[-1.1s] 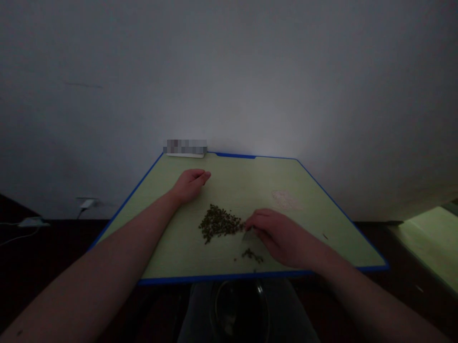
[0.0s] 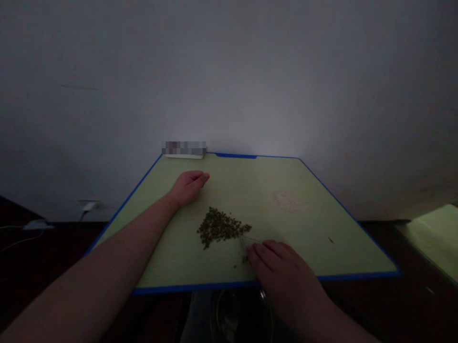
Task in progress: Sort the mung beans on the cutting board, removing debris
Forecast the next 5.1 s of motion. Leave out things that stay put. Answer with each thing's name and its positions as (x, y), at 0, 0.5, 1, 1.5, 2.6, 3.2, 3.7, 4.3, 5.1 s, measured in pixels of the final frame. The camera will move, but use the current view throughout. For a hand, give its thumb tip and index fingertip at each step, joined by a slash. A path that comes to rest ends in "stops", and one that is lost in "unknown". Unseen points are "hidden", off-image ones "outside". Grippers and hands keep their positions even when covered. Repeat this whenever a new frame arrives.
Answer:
clear plastic protractor: (245, 245) (253, 252) (269, 236) (256, 241) (262, 234) (267, 228) (253, 232) (255, 234) (273, 215)
right hand: (264, 270)/(246, 252) (275, 265)/(254, 252) (288, 255)/(269, 241) (272, 258)/(256, 245) (277, 251)/(261, 237) (278, 246)/(265, 231) (262, 248)/(251, 234) (266, 247)/(254, 235) (283, 226)/(269, 214)

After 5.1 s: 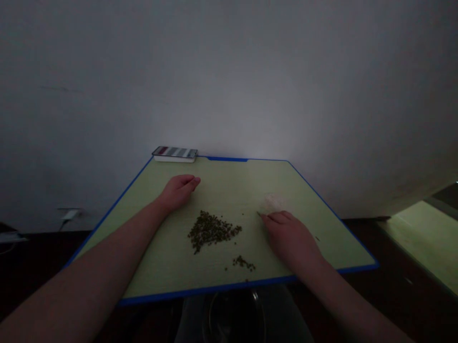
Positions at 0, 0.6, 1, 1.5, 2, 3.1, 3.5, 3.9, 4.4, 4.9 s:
clear plastic protractor: (262, 216) (234, 201) (245, 208) (237, 200) (232, 219) (259, 234) (263, 231) (258, 233) (255, 237) (257, 241)
right hand: (272, 227)/(259, 216) (244, 205)/(233, 204) (252, 214)/(243, 212) (242, 202)/(232, 201) (238, 219)/(224, 221) (259, 228)/(250, 225) (264, 226)/(256, 223) (259, 227)/(251, 225) (258, 233)/(248, 231) (260, 237)/(251, 236)

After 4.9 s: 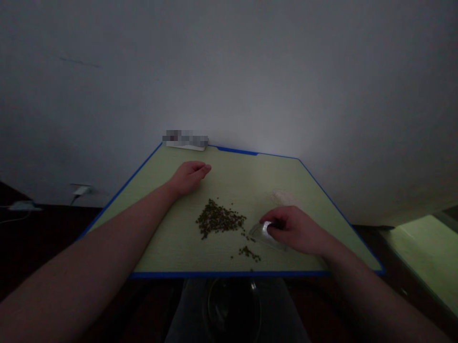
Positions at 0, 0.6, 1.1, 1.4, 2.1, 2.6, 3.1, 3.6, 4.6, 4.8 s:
clear plastic protractor: (266, 234) (268, 232) (259, 233) (261, 233) (264, 228) (261, 230) (256, 227) (252, 225) (251, 254) (255, 264)
small cluster of mung beans: (249, 252) (249, 252) (249, 252) (249, 252) (249, 252) (249, 252) (249, 252) (249, 252) (249, 267) (235, 267)
right hand: (269, 230)/(260, 228) (270, 227)/(261, 225) (267, 230)/(256, 229) (268, 228)/(258, 225) (269, 223)/(261, 222) (268, 225)/(258, 224) (264, 229)/(253, 228) (259, 226)/(247, 225) (258, 247)/(246, 252) (261, 256)/(249, 261)

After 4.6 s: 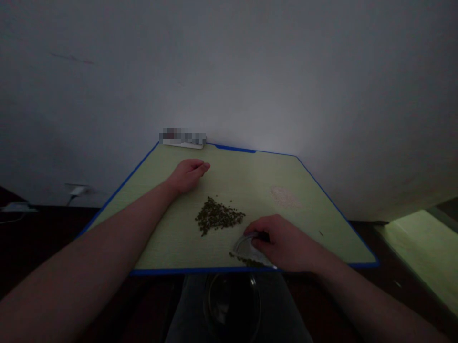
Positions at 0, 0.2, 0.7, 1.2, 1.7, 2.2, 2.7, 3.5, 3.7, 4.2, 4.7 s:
clear plastic protractor: (250, 250) (254, 259) (250, 239) (235, 255) (242, 253) (240, 232) (254, 230) (249, 229) (248, 233) (252, 224) (252, 234)
small cluster of mung beans: (248, 262) (235, 262) (232, 260) hidden hidden hidden hidden hidden hidden hidden hidden
right hand: (257, 243)/(245, 248) (259, 251)/(248, 256) (258, 236)/(244, 235) (243, 246)/(227, 249) (258, 269)/(239, 254) (252, 258)/(237, 238) (273, 252)/(251, 236) (266, 247)/(249, 233) (267, 254)/(247, 239) (269, 238)/(250, 225) (274, 253)/(250, 239)

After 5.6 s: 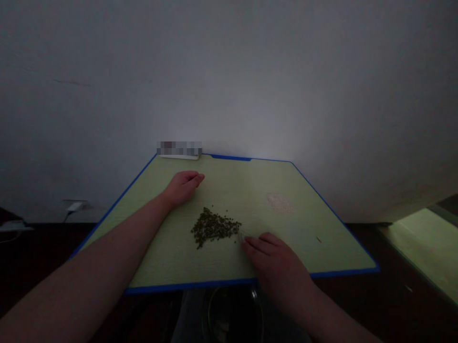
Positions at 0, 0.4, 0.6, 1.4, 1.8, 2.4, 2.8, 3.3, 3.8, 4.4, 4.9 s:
clear plastic protractor: (242, 239) (242, 239) (242, 233) (248, 228) (246, 229) (245, 227) (242, 229) (241, 222) (256, 193) (218, 202) (241, 219)
right hand: (258, 260)/(241, 244) (259, 259)/(241, 243) (257, 252)/(241, 237) (259, 246)/(245, 232) (259, 244)/(241, 233) (256, 242)/(241, 231) (256, 244)/(239, 234) (251, 234)/(238, 223) (263, 198)/(255, 195) (224, 197)/(215, 195) (246, 214)/(236, 211)

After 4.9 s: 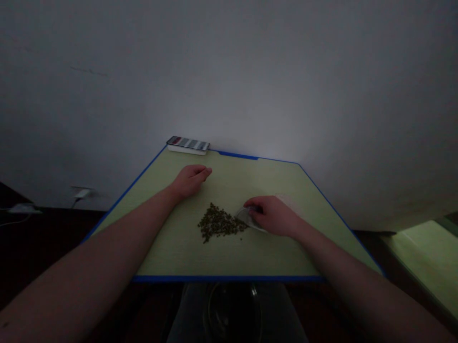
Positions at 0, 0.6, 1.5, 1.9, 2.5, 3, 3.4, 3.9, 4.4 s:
clear plastic protractor: (248, 217) (271, 242) (279, 250) (279, 244) (277, 247) (274, 242) (269, 242) (268, 243) (256, 244)
right hand: (253, 212)/(244, 209) (273, 233)/(265, 227) (281, 244)/(273, 238) (283, 239)/(275, 234) (279, 241)/(271, 235) (276, 236)/(268, 230) (273, 237)/(264, 232) (271, 237)/(262, 233) (264, 240)/(253, 238)

